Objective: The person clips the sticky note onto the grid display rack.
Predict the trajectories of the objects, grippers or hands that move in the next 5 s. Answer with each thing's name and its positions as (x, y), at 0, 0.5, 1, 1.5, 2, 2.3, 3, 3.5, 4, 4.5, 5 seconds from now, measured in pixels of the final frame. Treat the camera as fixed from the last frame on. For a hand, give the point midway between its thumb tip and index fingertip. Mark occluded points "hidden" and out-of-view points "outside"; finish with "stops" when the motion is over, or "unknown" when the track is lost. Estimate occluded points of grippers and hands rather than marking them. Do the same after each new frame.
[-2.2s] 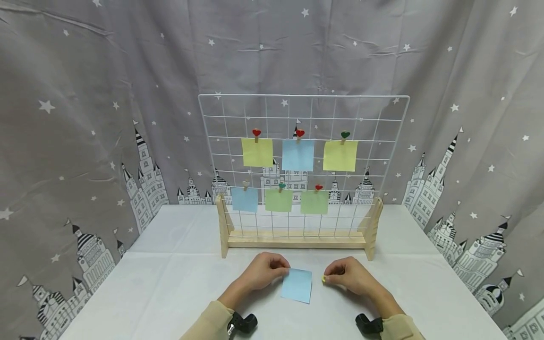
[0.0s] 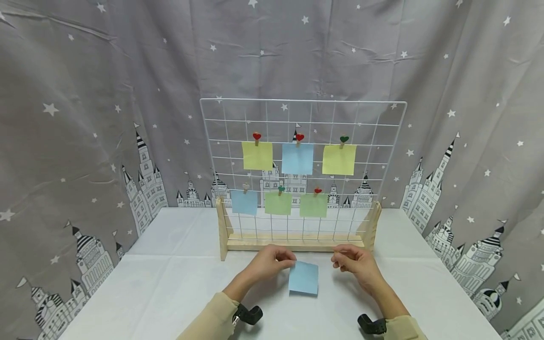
light blue sticky note: (303, 278) (308, 271) (312, 267) (317, 263) (322, 257) (328, 251) (333, 243) (338, 232) (343, 220) (347, 217) (350, 212)
small wooden clip with yellow heart: (335, 257) (339, 252) (343, 239) (347, 234) (349, 226) (352, 220) (357, 212) (360, 207) (361, 202) (361, 199) (358, 195)
left hand: (285, 262) (290, 256) (294, 251) (298, 247) (304, 241) (308, 237) (313, 229) (318, 219) (325, 206) (327, 202) (330, 197)
right hand: (322, 253) (328, 240) (331, 237) (333, 230) (339, 222) (342, 216) (349, 208) (354, 203) (355, 198) (354, 195) (350, 192)

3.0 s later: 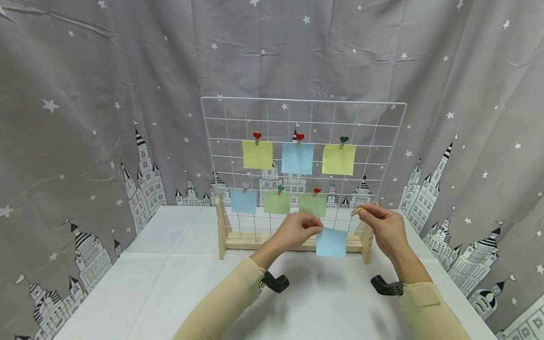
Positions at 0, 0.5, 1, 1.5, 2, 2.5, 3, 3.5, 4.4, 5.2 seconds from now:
light blue sticky note: (332, 243) (337, 232) (342, 220) (346, 216) (349, 212) (350, 209) (350, 209) (350, 209) (345, 207) (344, 208)
small wooden clip with yellow heart: (356, 212) (359, 207) (360, 202) (360, 199) (357, 195) (357, 192) (355, 191) (352, 193) stops
left hand: (312, 229) (317, 219) (324, 205) (326, 202) (329, 197) (329, 196) (329, 196) (328, 195) (328, 194) (324, 201)
right hand: (347, 208) (353, 203) (354, 198) (353, 195) (349, 192) (349, 188) (347, 189) (344, 191) (344, 191) (345, 196)

